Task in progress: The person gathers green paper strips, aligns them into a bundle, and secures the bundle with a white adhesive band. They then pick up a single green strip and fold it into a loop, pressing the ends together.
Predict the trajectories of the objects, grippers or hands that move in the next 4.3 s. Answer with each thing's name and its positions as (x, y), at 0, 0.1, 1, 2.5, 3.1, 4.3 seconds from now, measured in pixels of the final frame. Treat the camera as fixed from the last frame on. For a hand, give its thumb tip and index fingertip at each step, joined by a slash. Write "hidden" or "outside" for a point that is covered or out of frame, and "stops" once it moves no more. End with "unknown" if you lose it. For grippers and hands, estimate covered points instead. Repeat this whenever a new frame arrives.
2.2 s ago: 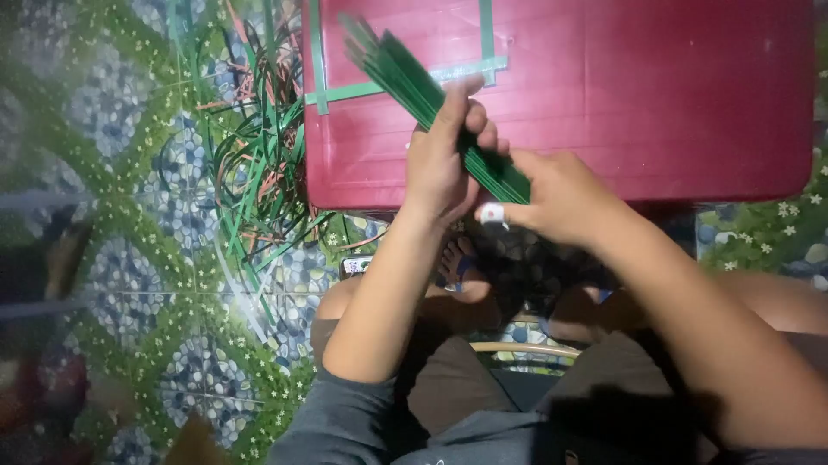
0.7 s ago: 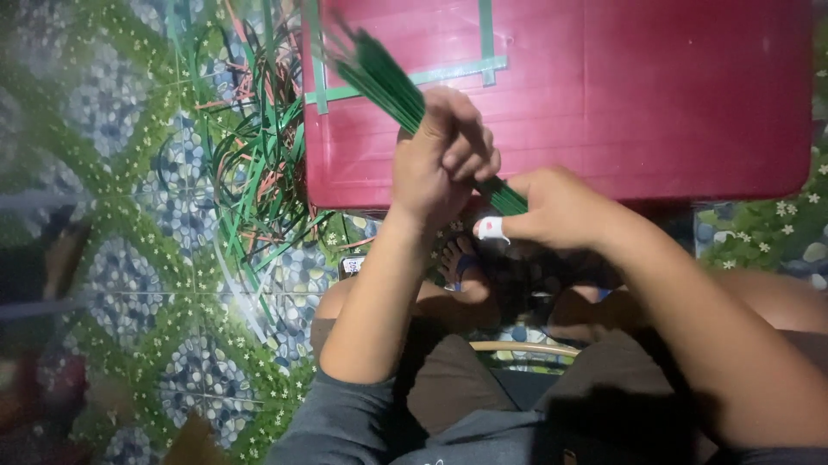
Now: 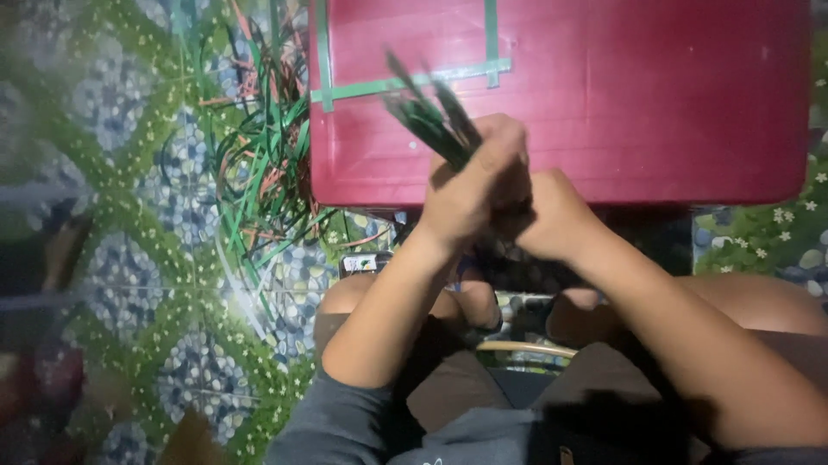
bundle of green strips: (461, 152) (482, 153) (572, 114) (631, 102) (658, 134) (651, 115)
left hand: (516, 125)/(508, 177) (547, 133)/(521, 183) (633, 130)/(565, 160) (599, 172)/(575, 173) (591, 192)/(592, 180) (582, 202)/(574, 225)
right hand: (497, 230)/(505, 208) (503, 226)/(510, 200) (782, 69)/(775, 56) (597, 77)/(583, 93) (755, 12)/(702, 79) (710, 10)/(660, 51)

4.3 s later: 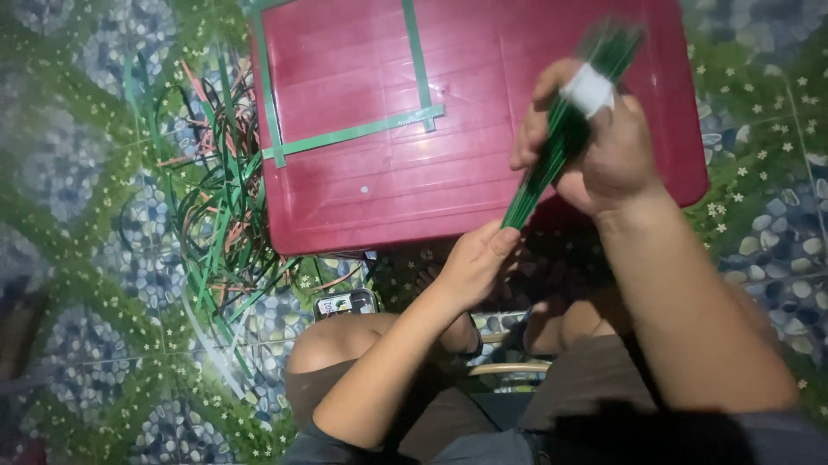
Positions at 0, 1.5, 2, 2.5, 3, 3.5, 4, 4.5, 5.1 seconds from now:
bundle of green strips: (554, 152) (551, 191) (511, 143) (515, 215) (529, 183) (524, 190) (521, 183) (521, 178) (513, 171)
left hand: (515, 230)/(514, 251) (502, 225)/(518, 256) (451, 202)/(441, 167) (432, 196)/(437, 216) (445, 211)/(435, 204) (430, 202)/(431, 207) (435, 209)/(428, 211) (438, 210)/(424, 206) (429, 230)/(390, 152)
right hand: (573, 71)/(543, 104) (581, 73)/(593, 140) (482, 172)/(525, 194) (490, 235)/(531, 238) (487, 210)/(502, 196) (471, 196)/(482, 202) (468, 190)/(479, 196) (473, 188)/(482, 194) (488, 191)/(491, 181)

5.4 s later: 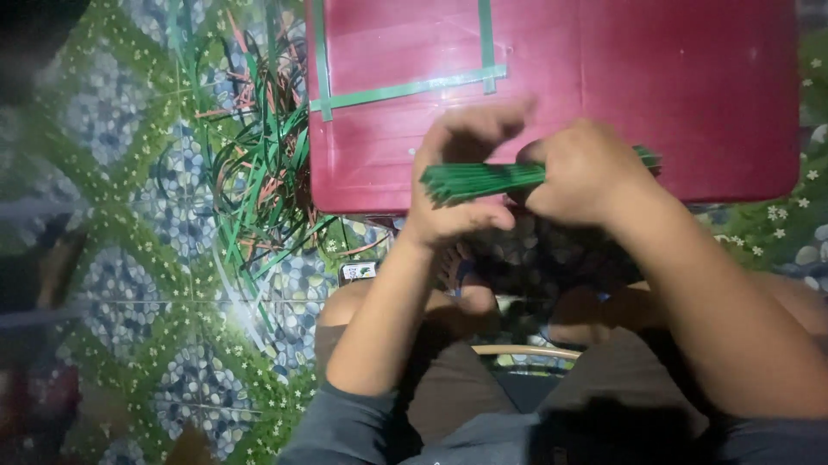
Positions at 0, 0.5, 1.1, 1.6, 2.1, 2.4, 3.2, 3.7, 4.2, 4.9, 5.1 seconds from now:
bundle of green strips: (530, 174) (539, 220) (511, 189) (506, 198) (499, 227) (513, 237) (523, 241) (509, 232) (525, 240) (508, 243) (502, 251)
left hand: (512, 233)/(494, 131) (554, 239)/(520, 267) (446, 208)/(442, 228) (467, 240)/(453, 259) (437, 322)/(454, 295) (582, 336)/(515, 318) (551, 301)/(501, 307) (499, 263)/(486, 296) (562, 308)/(517, 302) (517, 321)/(489, 319) (535, 295)/(502, 295)
right hand: (542, 190)/(541, 196) (511, 222)/(520, 214) (523, 199)/(514, 191) (517, 214)/(519, 200) (503, 243)/(505, 238) (510, 221)/(535, 222) (503, 221)/(523, 227) (498, 239)/(522, 236) (515, 222)/(544, 228) (501, 228)/(533, 225) (527, 212)/(556, 224)

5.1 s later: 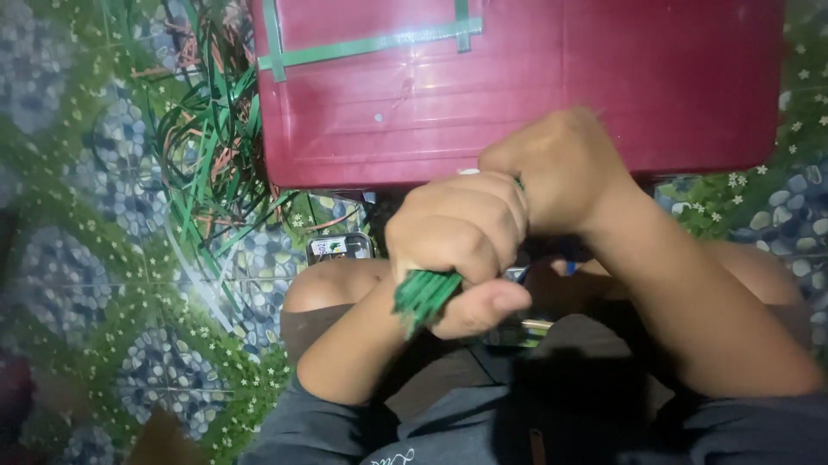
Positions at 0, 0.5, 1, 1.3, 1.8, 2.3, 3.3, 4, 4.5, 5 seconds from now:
bundle of green strips: (479, 232) (471, 239) (455, 247) (510, 270) (452, 247) (450, 263) (428, 261) (485, 299) (395, 270) (503, 305)
left hand: (522, 297)/(480, 291) (553, 292)/(488, 283) (517, 294)/(463, 296) (575, 321)/(508, 307) (524, 266)/(489, 275) (542, 286)/(480, 289) (520, 268)/(470, 272) (565, 273)/(488, 281) (486, 282)/(446, 289) (575, 267)/(504, 278)
right hand: (505, 185)/(536, 199) (491, 191)/(518, 206) (491, 211)/(511, 210) (497, 192)/(524, 208) (498, 184)/(525, 202) (492, 197)/(514, 209) (486, 199)/(530, 204) (488, 195)/(499, 204) (500, 202)/(515, 199) (497, 186)/(520, 193)

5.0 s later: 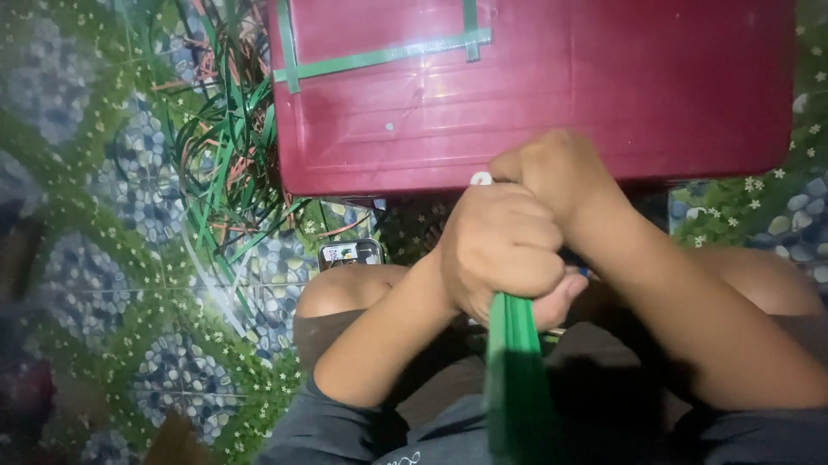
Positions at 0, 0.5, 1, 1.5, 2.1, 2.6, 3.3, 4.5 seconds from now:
bundle of green strips: (512, 310) (471, 300) (401, 257) (417, 264) (379, 260) (383, 255) (371, 262) (411, 237)
left hand: (581, 272)/(512, 283) (549, 265)/(496, 281) (509, 234)/(477, 257) (528, 225)/(483, 255) (504, 226)/(461, 255) (492, 227)/(472, 244) (502, 216)/(468, 244) (499, 170)/(477, 218)
right hand: (505, 193)/(529, 200) (502, 193)/(529, 201) (490, 196)/(514, 202) (482, 199)/(511, 207) (475, 202)/(501, 191) (491, 186)/(507, 183) (482, 188)/(504, 198) (488, 182)/(504, 190)

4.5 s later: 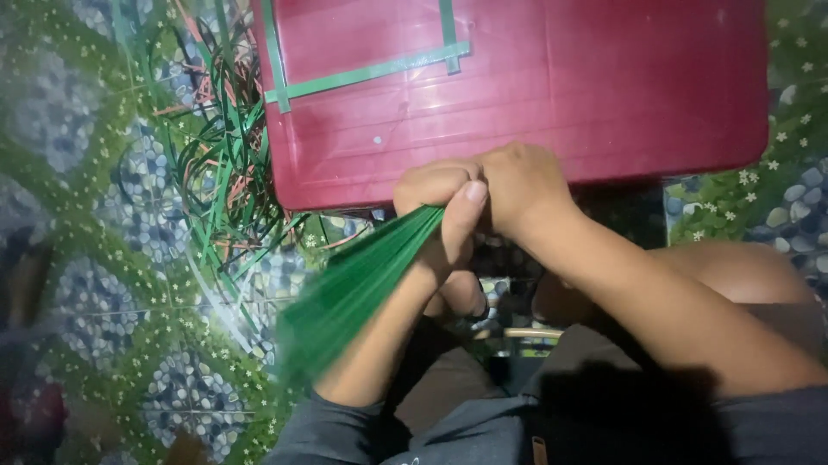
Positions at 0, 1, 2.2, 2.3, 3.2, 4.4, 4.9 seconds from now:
bundle of green strips: (395, 248) (416, 143) (413, 158) (413, 160) (421, 170) stops
left hand: (466, 181)/(452, 227) (302, 97)/(352, 102) (245, 111)/(287, 76) (240, 117)/(281, 79) (263, 110)/(288, 127) (252, 104)/(284, 109) (254, 107)/(281, 96)
right hand: (471, 190)/(488, 198) (484, 193)/(502, 190) (476, 180)/(489, 203) (473, 184)/(496, 212) (477, 173)/(483, 211) (475, 204)/(467, 181) (475, 179)/(463, 178)

